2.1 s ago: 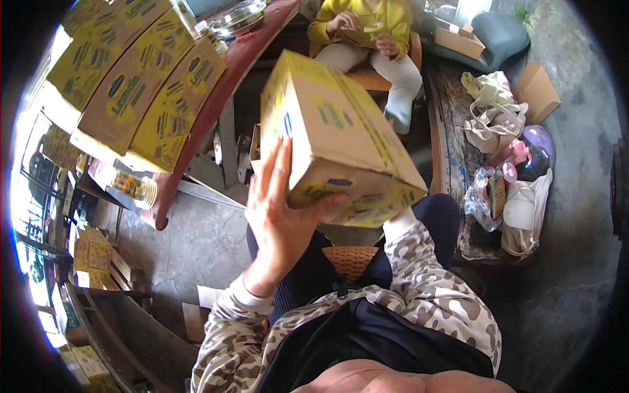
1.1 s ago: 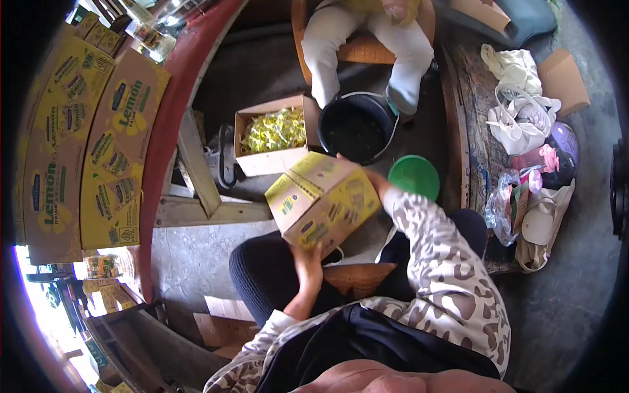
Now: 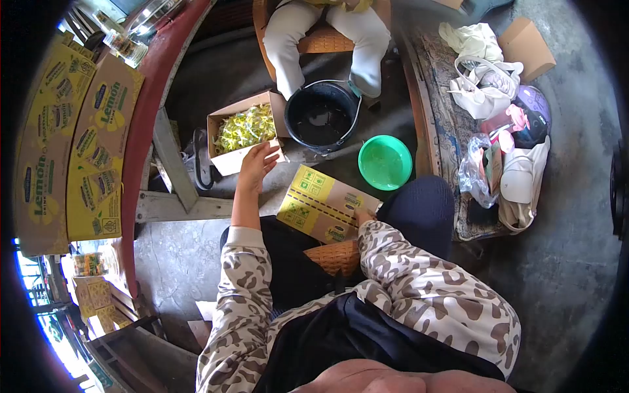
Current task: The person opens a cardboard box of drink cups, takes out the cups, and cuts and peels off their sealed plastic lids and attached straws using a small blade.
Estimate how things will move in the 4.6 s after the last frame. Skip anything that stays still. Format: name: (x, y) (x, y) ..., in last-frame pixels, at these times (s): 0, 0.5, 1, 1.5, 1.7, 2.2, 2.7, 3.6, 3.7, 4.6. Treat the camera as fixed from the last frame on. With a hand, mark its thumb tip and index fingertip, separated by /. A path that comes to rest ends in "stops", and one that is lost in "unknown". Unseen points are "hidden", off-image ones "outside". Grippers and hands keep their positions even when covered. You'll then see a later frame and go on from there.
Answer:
yellow lemon drink carton: (327, 206) (317, 193) (312, 183) (315, 182) stops
small blade: hidden hidden hidden hidden hidden hidden hidden (462, 126) (443, 125) hidden
left hand: (268, 143)/(269, 141) (268, 130)/(267, 128) (270, 133)/(267, 129) (268, 135)/(263, 128) (267, 134)/(263, 128) (256, 130)/(251, 123) (242, 133)/(237, 127) (245, 131)/(237, 124) (244, 131)/(237, 125) (225, 131)/(219, 127)
right hand: (352, 207)/(366, 211) (344, 180)/(354, 179) (338, 193)/(361, 192) (338, 199)/(356, 194) (338, 187)/(355, 181) (454, 130)/(459, 129) (459, 146)/(462, 146) (458, 122)/(461, 124) (443, 110)/(445, 112) (287, 183)/(286, 183)

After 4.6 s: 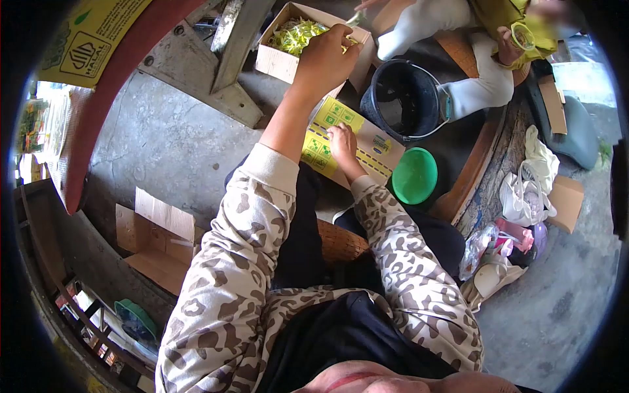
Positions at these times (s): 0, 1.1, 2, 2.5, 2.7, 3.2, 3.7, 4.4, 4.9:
right hand: (330, 133)/(329, 132) (322, 132)/(324, 132) (321, 133)/(322, 133) (318, 133)/(321, 132) (320, 135)/(322, 134) (326, 138)/(328, 138) (337, 145)/(339, 144) (340, 143)/(338, 141) (334, 141)/(335, 141)

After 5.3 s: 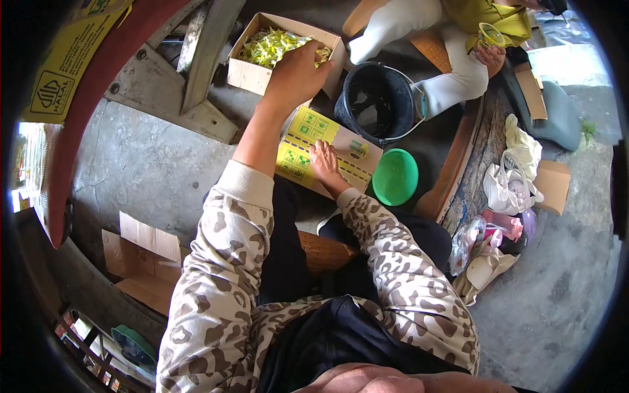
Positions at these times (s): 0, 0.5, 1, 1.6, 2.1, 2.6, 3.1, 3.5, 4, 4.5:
small blade: hidden hidden hidden hidden hidden hidden (377, 178) (375, 178) (369, 187) (324, 149)
right hand: (312, 151)/(315, 151) (323, 157)/(324, 156) (340, 164)/(341, 165) (354, 172)/(355, 171) (368, 179)/(368, 176) (386, 186)/(386, 185) (377, 181)/(379, 178) (375, 180)/(377, 177) (371, 188)/(371, 189) (326, 149)/(323, 147)

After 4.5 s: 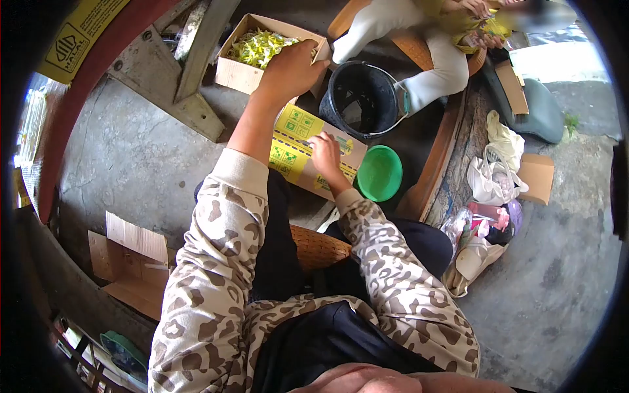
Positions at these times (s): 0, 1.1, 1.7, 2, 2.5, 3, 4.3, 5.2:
yellow lemon drink carton: (313, 151) (313, 151) (313, 151) (313, 151) (315, 152) (317, 156) (338, 163) (336, 167)
small blade: (311, 144) hidden (302, 143) (304, 143) (300, 152) (304, 181) (341, 155) (337, 163)
left hand: (327, 63)/(313, 44) (326, 66)/(311, 52) (324, 66)/(312, 51) (325, 67)/(312, 51) (327, 67)/(315, 50) (325, 69)/(314, 51) (308, 175)/(312, 154) (298, 187)/(296, 183)
right hand: (313, 144)/(309, 142) (276, 113)/(270, 106) (306, 146)/(306, 141) (306, 146)/(309, 140) (303, 157)/(305, 154) (303, 184)/(297, 184) (341, 142)/(340, 141) (340, 167)/(339, 167)

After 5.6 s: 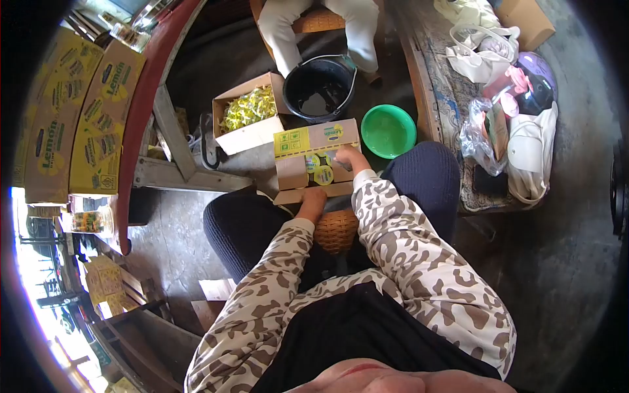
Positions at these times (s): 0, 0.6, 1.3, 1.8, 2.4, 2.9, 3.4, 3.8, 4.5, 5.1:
yellow lemon drink carton: (317, 160) (320, 164) (317, 163) (318, 165) (314, 173) (315, 169) (316, 169) (311, 170) stops
small blade: (333, 157) (340, 178) (348, 146) (346, 136) (341, 136) (343, 139) (390, 121) (450, 80) hidden hidden
left hand: (319, 199)/(317, 199) (333, 208)/(323, 210) (318, 180)/(324, 184) (315, 187)/(320, 188) (306, 194)/(300, 197) (298, 146)/(279, 131) (296, 127)/(283, 112) (296, 128)/(287, 120) (300, 128)/(296, 123) (300, 124)/(299, 120)
right hand: (332, 157)/(337, 157) (342, 182)/(344, 183) (344, 141)/(346, 142) (342, 133)/(345, 132) (337, 132)/(339, 131) (342, 136)/(343, 135) (393, 116)/(397, 116) (442, 81)/(457, 87) (337, 112)/(346, 118) (356, 90)/(359, 98)

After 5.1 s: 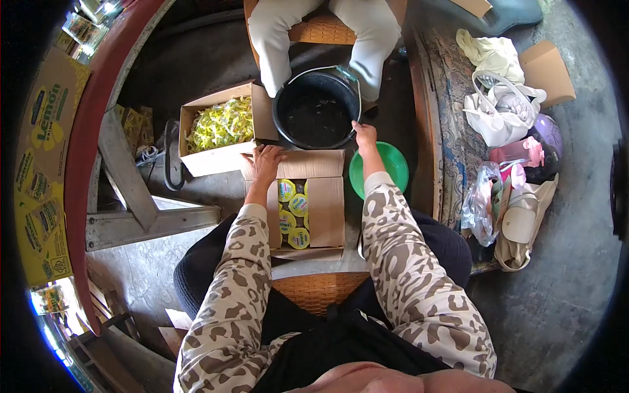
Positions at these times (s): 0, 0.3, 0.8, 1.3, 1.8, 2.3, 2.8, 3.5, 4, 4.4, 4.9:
yellow lemon drink carton: (295, 210) (295, 209) (296, 212) (297, 215) (294, 210) (296, 209) (303, 200) stops
left hand: (285, 156)/(283, 150) (284, 153)/(282, 145) (290, 161)/(287, 145) (287, 171)/(284, 167) (249, 196)/(239, 199) (250, 192)/(250, 196) (288, 183)/(254, 176) (258, 187)/(247, 175) (246, 189)/(231, 174) (254, 187)/(238, 180) (254, 190)/(241, 183)
right hand: (350, 121)/(352, 130) (359, 110)/(363, 115) (361, 106)/(367, 110) (363, 110)/(362, 122) (337, 201)/(353, 203) (339, 202)/(347, 210) (329, 194)/(353, 191) (344, 198)/(362, 188) (372, 199)/(384, 192) (348, 196)/(376, 197) (349, 196)/(375, 196)

